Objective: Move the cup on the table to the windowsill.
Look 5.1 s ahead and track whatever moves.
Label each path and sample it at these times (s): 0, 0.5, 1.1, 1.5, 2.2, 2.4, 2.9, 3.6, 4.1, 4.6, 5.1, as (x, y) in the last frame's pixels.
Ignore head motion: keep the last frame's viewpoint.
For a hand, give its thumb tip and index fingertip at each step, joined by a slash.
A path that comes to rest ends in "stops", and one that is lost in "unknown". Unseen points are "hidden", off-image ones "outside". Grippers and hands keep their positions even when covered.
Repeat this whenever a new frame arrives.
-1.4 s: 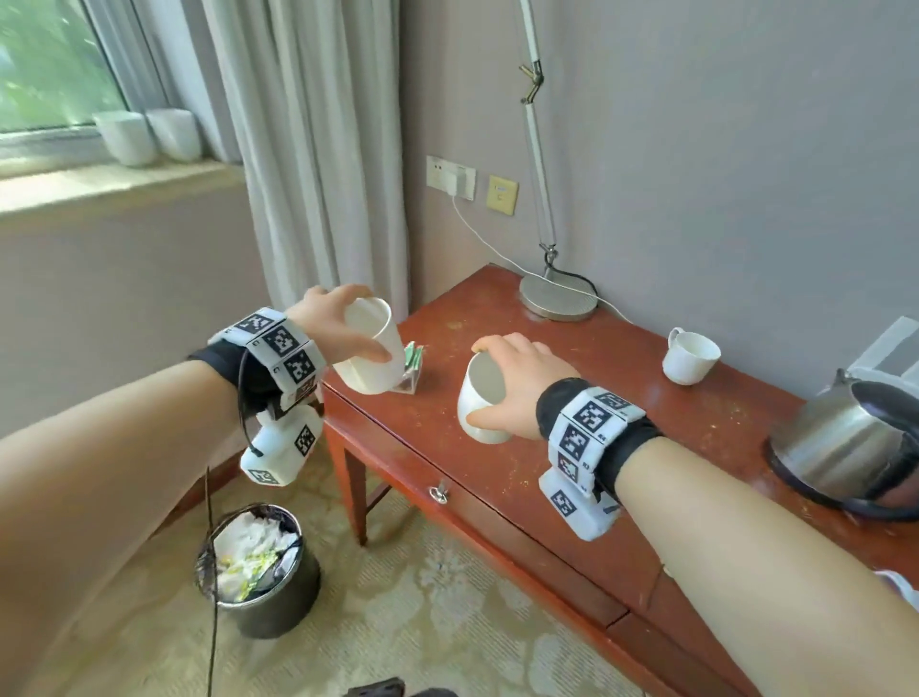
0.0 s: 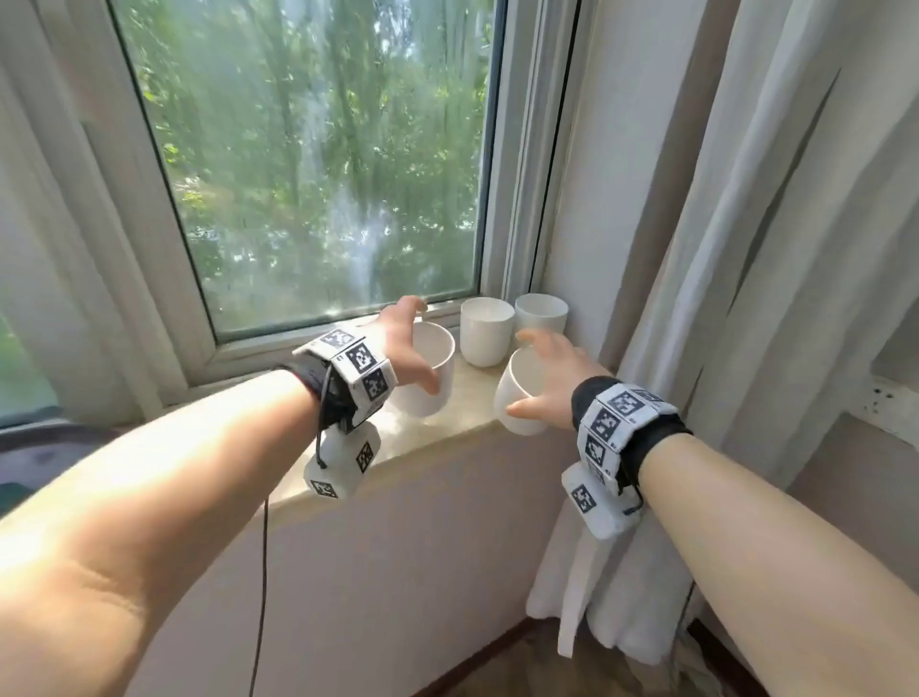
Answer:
white ceramic cup: (424, 368) (436, 347) stops
white ceramic cup: (523, 391) (514, 361) (514, 360) (523, 355) stops
left hand: (438, 388)/(422, 308) (442, 356)/(436, 301) (439, 365)/(441, 289) (467, 405)/(463, 318) outside unknown
right hand: (510, 404)/(515, 333) (501, 365)/(509, 304) (508, 371)/(513, 310) (535, 407)/(542, 327) outside unknown

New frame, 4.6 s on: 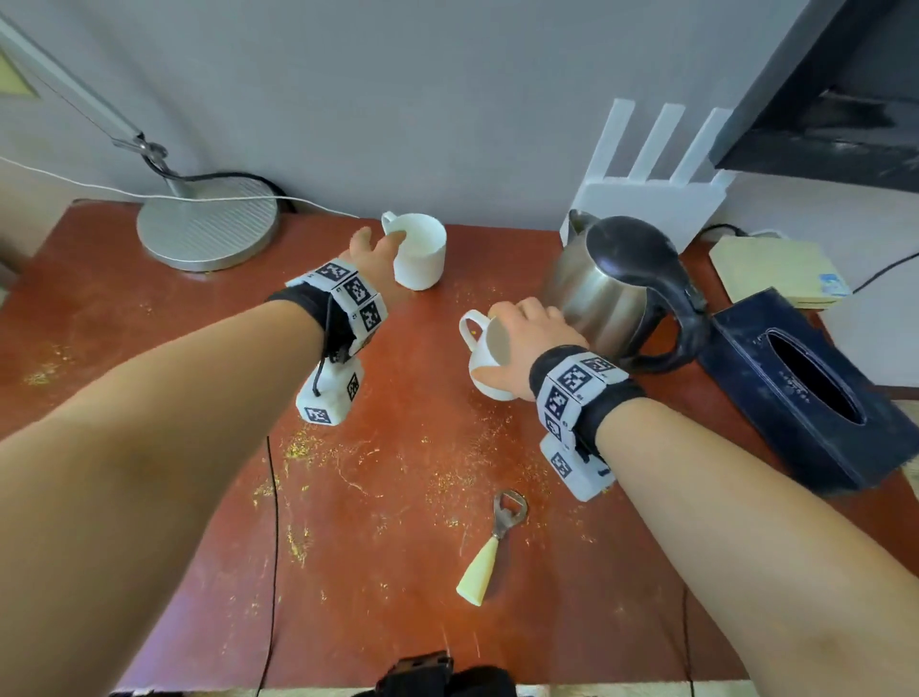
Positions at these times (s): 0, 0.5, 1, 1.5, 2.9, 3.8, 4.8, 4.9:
white ceramic cup: (418, 251) (430, 246) (420, 270) (294, 338) hidden hidden hidden hidden
white ceramic cup: (492, 359) (484, 339) (492, 337) (484, 360) hidden hidden hidden hidden
left hand: (413, 294)/(398, 233) (445, 260)/(429, 208) (425, 291)/(422, 234) (326, 376)/(288, 255) unknown
right hand: (473, 365)/(492, 320) (463, 344)/(486, 298) (485, 361)/(491, 297) (463, 395)/(468, 272) unknown

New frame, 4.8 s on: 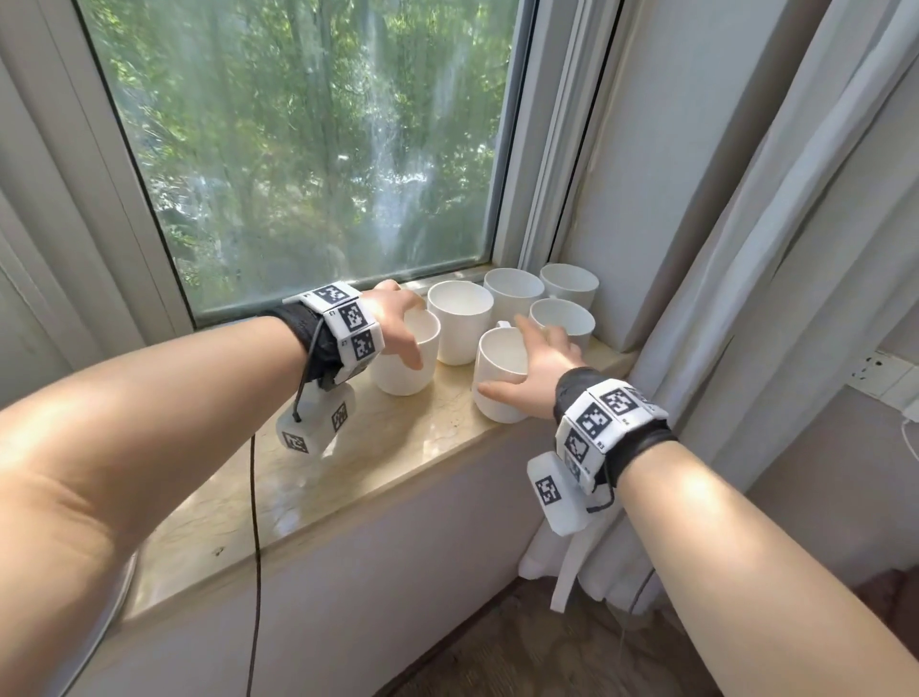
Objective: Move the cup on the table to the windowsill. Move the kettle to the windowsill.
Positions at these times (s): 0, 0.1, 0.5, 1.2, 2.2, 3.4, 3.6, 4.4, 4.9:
left hand: (420, 366)/(419, 303) (412, 366)/(419, 301) (401, 364)/(420, 298) (441, 358)/(447, 282) unknown
right hand: (480, 382)/(514, 316) (490, 390)/(521, 314) (460, 375)/(522, 318) (496, 390)/(534, 320) unknown

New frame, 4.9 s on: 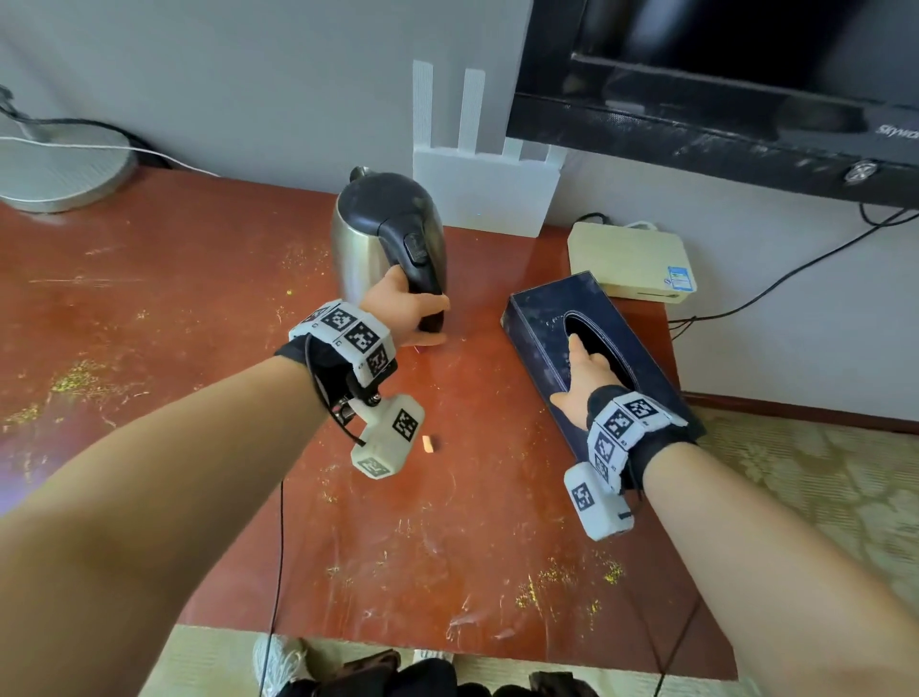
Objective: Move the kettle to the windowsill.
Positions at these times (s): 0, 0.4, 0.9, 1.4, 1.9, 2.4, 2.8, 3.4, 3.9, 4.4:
steel electric kettle: (388, 247) (369, 251) (388, 252) (285, 250) outside hidden hidden hidden hidden hidden
left hand: (448, 302)/(435, 284) (389, 274)/(384, 269) (361, 308)/(360, 277) (121, 338)/(140, 294) unknown
right hand: (556, 396)/(575, 332) (544, 387)/(550, 318) (516, 388)/(532, 315) (310, 350)/(313, 214) outside unknown

